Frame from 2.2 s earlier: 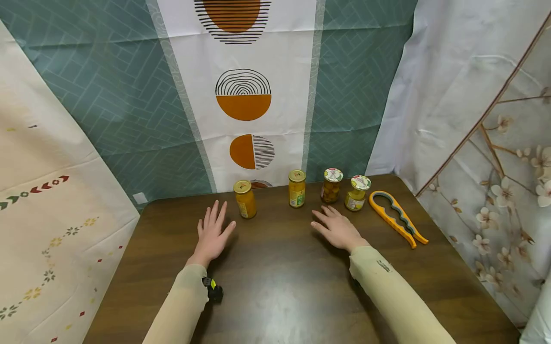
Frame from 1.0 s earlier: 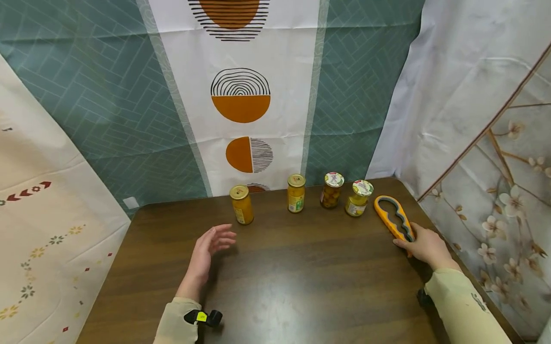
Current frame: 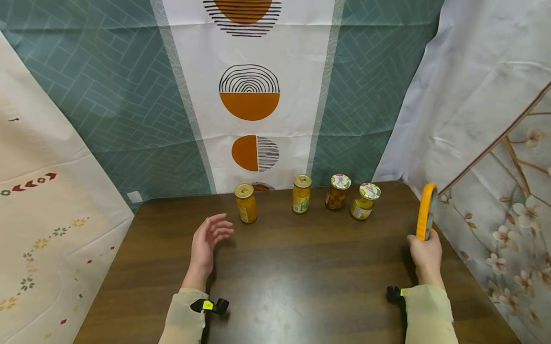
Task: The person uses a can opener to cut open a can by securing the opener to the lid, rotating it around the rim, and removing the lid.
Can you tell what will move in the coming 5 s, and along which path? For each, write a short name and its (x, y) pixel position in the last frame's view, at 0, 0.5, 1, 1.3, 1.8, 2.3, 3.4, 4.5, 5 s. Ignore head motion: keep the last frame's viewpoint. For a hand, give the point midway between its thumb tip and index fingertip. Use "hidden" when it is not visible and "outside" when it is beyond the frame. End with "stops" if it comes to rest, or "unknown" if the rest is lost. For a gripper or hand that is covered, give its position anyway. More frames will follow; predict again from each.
orange and gray jar opener: (426, 212) (437, 193) (404, 191) (399, 190) (380, 194) (373, 195) (319, 229) (313, 228) (312, 230)
slim glass jar of yellow fruit: (247, 205) (247, 205) (247, 205) (247, 205) (247, 203) (247, 203) (312, 242) (311, 242) (308, 250)
small gold metal lid: (244, 190) (244, 190) (244, 190) (244, 190) (244, 191) (245, 192) (314, 230) stops
left hand: (214, 217) (205, 206) (214, 205) (228, 202) (248, 199) (250, 198) (317, 244) (318, 245) (316, 251)
right hand: (417, 233) (411, 208) (397, 203) (392, 199) (381, 201) (376, 204) (333, 231) (325, 236) (328, 238)

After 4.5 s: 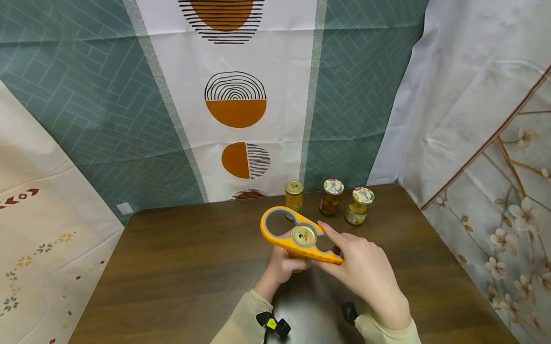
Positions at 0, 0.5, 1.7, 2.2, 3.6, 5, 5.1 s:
orange and gray jar opener: (300, 236) (300, 239) (307, 233) (312, 225) stops
slim glass jar of yellow fruit: (301, 250) (298, 259) (299, 264) (297, 257) (216, 236) (184, 228) (185, 228)
small gold metal lid: (304, 235) (302, 239) (309, 234) (315, 227) stops
left hand: (309, 253) (306, 260) (307, 268) (305, 259) (221, 230) (187, 226) (186, 226)
right hand: (315, 244) (318, 246) (326, 241) (329, 235) stops

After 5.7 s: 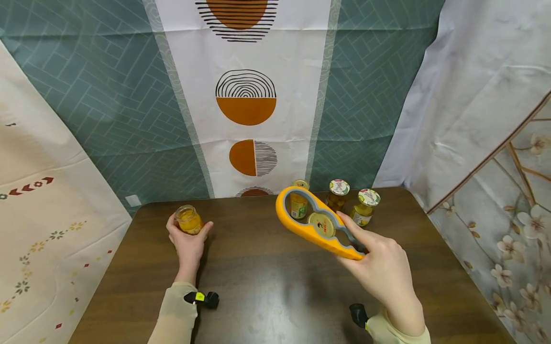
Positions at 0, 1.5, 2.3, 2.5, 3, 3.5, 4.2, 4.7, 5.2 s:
orange and gray jar opener: (319, 224) (304, 237) (300, 245) (298, 248) (298, 252) (300, 252) (305, 244) stops
small gold metal lid: (321, 226) (307, 238) (303, 247) (301, 250) (301, 255) (303, 254) (202, 253) (191, 256) (190, 257)
left hand: (189, 218) (298, 235) (299, 237) (300, 239) (301, 246) (301, 252) (206, 251) (192, 256) (192, 256)
right hand: (336, 234) (324, 243) (320, 248) (317, 252) (315, 256) (323, 254) (332, 248) stops

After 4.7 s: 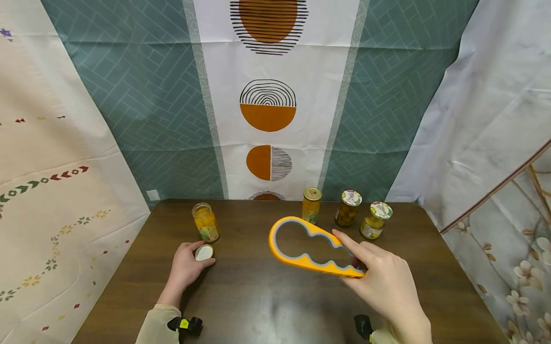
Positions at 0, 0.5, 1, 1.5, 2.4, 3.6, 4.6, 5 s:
orange and gray jar opener: (314, 248) (317, 247) (319, 246) (319, 246) (318, 247) (326, 244) (353, 240) (366, 236)
left hand: (205, 252) (204, 252) (204, 252) (204, 253) (205, 252) (190, 237) (230, 220) (278, 215)
right hand: (341, 254) (344, 254) (345, 252) (346, 253) (346, 253) (353, 251) (374, 249) (385, 247)

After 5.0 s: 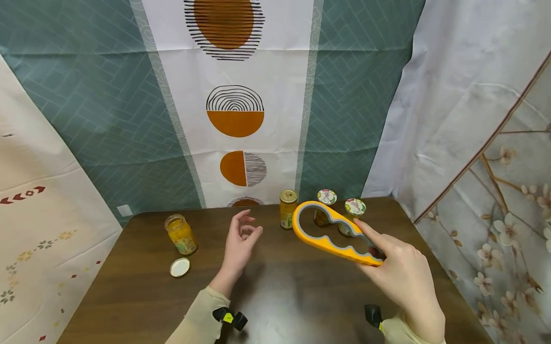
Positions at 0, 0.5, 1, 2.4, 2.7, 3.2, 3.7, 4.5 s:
orange and gray jar opener: (336, 234) (336, 235) (336, 235) (328, 237) (321, 240) (316, 242) (318, 237) (299, 250)
slim glass jar of yellow fruit: (288, 211) (288, 211) (288, 207) (281, 211) (277, 215) (263, 237) (257, 240) (288, 265)
small gold metal lid: (288, 196) (288, 196) (289, 197) (283, 200) (277, 206) (262, 224) (254, 228) (290, 250)
left hand: (253, 220) (279, 209) (290, 208) (287, 215) (285, 219) (275, 239) (268, 242) (296, 263)
right hand: (354, 243) (354, 242) (357, 243) (351, 245) (346, 247) (341, 248) (340, 244) (322, 253)

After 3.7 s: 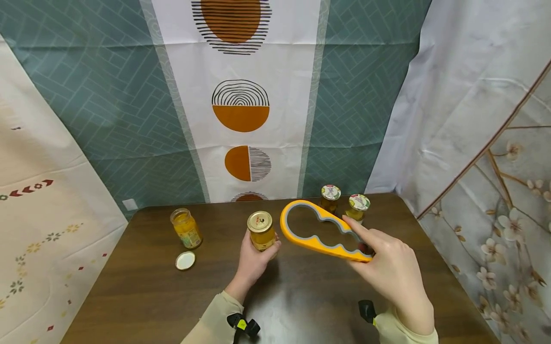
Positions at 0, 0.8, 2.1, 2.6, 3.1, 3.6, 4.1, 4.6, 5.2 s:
orange and gray jar opener: (324, 231) (305, 244) (301, 252) (298, 249) (298, 249) (296, 249) (297, 254) (293, 260) (301, 245)
slim glass jar of yellow fruit: (263, 234) (294, 258) (298, 265) (295, 262) (294, 262) (292, 263) (292, 269) (289, 281) (284, 265)
small gold metal lid: (260, 222) (296, 244) (302, 252) (298, 249) (298, 249) (296, 250) (296, 254) (293, 260) (301, 245)
left hand: (273, 236) (301, 257) (306, 265) (304, 262) (303, 263) (303, 265) (302, 276) (298, 286) (296, 275)
right hand: (345, 238) (328, 246) (313, 258) (313, 256) (313, 258) (312, 260) (313, 264) (312, 269) (321, 257)

